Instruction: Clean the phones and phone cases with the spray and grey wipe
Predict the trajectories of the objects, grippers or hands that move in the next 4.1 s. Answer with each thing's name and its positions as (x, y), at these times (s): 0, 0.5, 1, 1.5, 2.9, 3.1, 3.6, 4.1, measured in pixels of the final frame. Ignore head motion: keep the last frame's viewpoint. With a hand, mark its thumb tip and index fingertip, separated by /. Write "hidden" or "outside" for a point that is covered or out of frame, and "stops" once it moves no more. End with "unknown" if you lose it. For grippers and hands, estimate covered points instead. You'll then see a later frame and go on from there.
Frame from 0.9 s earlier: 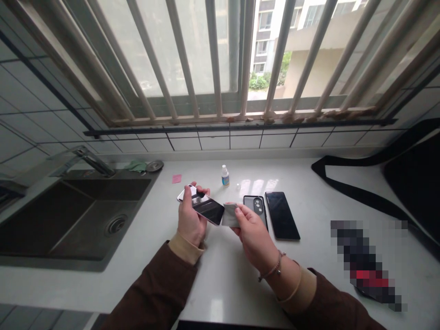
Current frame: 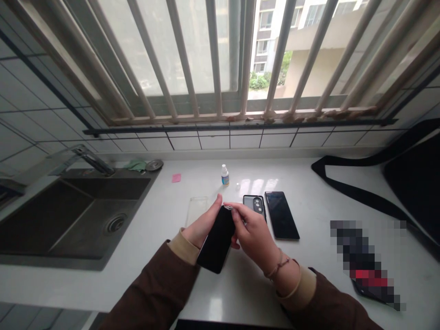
black-screen phone with light frame: (217, 239) (214, 237) (217, 242) (226, 228) (214, 209) (212, 208) (199, 201) (220, 213)
grey wipe: (230, 209) (231, 208) (232, 210) (243, 198) (218, 218) (210, 222) (222, 224) (248, 197)
left hand: (223, 197)/(240, 224) (219, 193)/(237, 220) (224, 199)/(241, 229) (232, 206)/(248, 222) (222, 195)/(225, 205) (213, 193)/(224, 202) (197, 188)/(210, 182) (219, 197)/(232, 198)
right hand: (233, 211)/(224, 206) (231, 211)/(223, 206) (229, 210)/(223, 209) (244, 199)/(239, 196) (218, 247)/(203, 247) (216, 247)/(202, 249) (228, 228)/(214, 229) (253, 196)/(247, 190)

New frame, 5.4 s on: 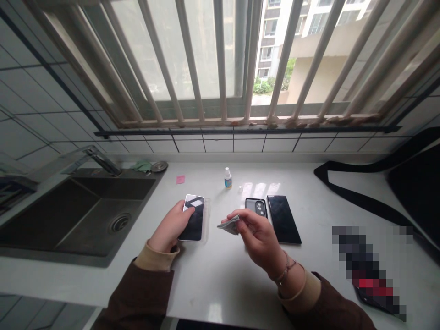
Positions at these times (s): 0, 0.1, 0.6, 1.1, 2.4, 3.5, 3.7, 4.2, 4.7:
black-screen phone with light frame: (192, 218) (194, 219) (199, 219) (201, 216) (208, 212) stops
grey wipe: (230, 225) (229, 225) (228, 227) (226, 229) (250, 210) (261, 193) (239, 199) (239, 197) (226, 215)
translucent phone case with black rim: (256, 214) (256, 214) (256, 214) (256, 214) hidden (240, 215) (244, 224) (241, 220) (229, 205)
left hand: (195, 207)/(195, 205) (196, 207)/(197, 205) (199, 210)/(197, 205) (210, 216)/(200, 210) unknown
right hand: (236, 222)/(227, 220) (236, 221)/(228, 220) (234, 222)/(226, 222) (232, 225)/(222, 226) (254, 200)/(251, 197) (266, 194)/(263, 186) (249, 206)/(240, 192) (244, 207)/(234, 199) (234, 221)/(225, 219)

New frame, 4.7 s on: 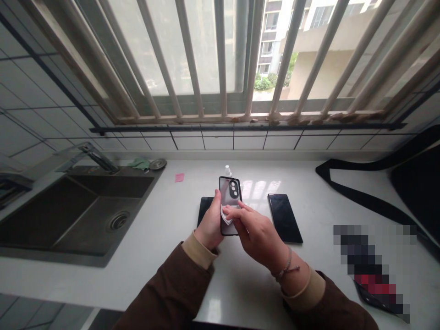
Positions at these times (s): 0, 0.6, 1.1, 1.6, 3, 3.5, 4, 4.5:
grey wipe: (227, 214) (256, 198) (228, 210) (246, 210) (256, 193) (240, 199) (232, 220) (254, 201)
translucent phone case with black rim: (231, 205) (237, 212) (231, 211) (229, 205) (239, 216) (240, 216) (222, 199) (231, 206)
left hand: (220, 190)/(241, 200) (228, 193)/(248, 201) (225, 192)/(242, 196) (219, 188)/(237, 192) (234, 195)/(250, 207) (235, 197)/(243, 190) (211, 188)/(225, 192) (220, 189)/(238, 196)
right hand: (236, 221)/(226, 219) (264, 193)/(259, 190) (238, 218)/(225, 212) (250, 204)/(242, 203) (257, 199)/(250, 186) (248, 210)/(236, 198) (238, 224)/(229, 225) (258, 197)/(252, 194)

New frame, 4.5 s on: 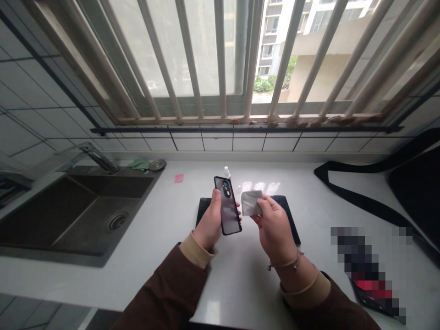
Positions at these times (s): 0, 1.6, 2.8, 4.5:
grey wipe: (252, 203) (234, 227) (249, 200) (241, 204)
translucent phone case with black rim: (228, 206) (224, 206) (240, 238) (229, 209)
left hand: (218, 190)/(236, 197) (210, 193)/(235, 201) (247, 212)/(254, 210) (221, 192)/(229, 189)
right hand: (255, 198)/(249, 195) (235, 230)/(228, 226) (251, 198)/(244, 196) (240, 203)/(234, 198)

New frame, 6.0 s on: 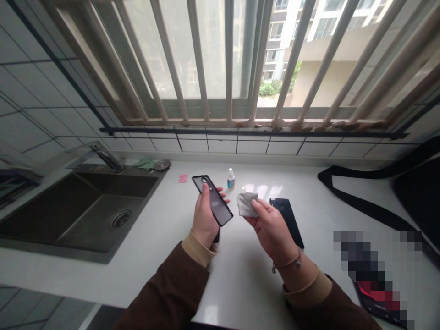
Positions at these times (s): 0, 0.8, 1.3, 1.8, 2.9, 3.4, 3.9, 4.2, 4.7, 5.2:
grey wipe: (247, 204) (249, 200) (244, 196) (227, 219) (231, 222) (260, 196) (232, 209) (221, 223) (254, 204) (238, 201)
translucent phone case with black rim: (214, 200) (237, 234) (239, 224) hidden (202, 200) (233, 216) (231, 214) (222, 207) (228, 214) (233, 235)
left hand: (205, 184)/(217, 185) (255, 217)/(253, 228) (243, 201)/(247, 199) unknown
right hand: (251, 199)/(246, 198) (254, 205)/(244, 196) (251, 206)/(240, 198) (239, 229)/(225, 225) (233, 214)/(226, 219) (263, 196)/(257, 190) (242, 218)/(227, 203) (233, 232)/(216, 224) (264, 204)/(254, 194) (248, 213)/(234, 198)

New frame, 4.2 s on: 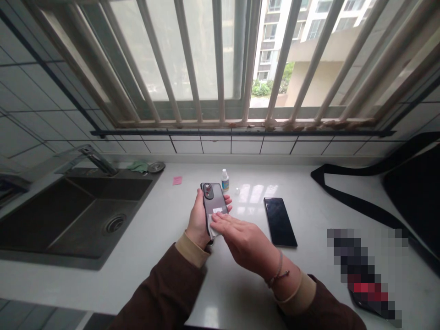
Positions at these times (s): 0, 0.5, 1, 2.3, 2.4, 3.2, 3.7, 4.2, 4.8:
grey wipe: (214, 225) (246, 205) (231, 202) (242, 198) (236, 202) (240, 212) (222, 222) (252, 200) (236, 211)
translucent phone case with black rim: (216, 209) (222, 216) (227, 237) (230, 226) (231, 224) (207, 208) (204, 207) (220, 204) (212, 204)
left hand: (202, 190)/(224, 192) (216, 190)/(235, 196) (230, 198)/(244, 201) (232, 203)/(241, 203) (230, 201)/(239, 200) (196, 191)/(205, 185) (192, 192)/(200, 187) (209, 190)/(221, 186) (200, 188)/(210, 185)
right hand: (226, 234)/(209, 226) (256, 205)/(247, 195) (241, 214)/(227, 199) (250, 206)/(241, 193) (244, 210)/(233, 198) (247, 208)/(236, 205) (231, 230)/(216, 219) (259, 199)/(252, 194) (235, 209)/(232, 207)

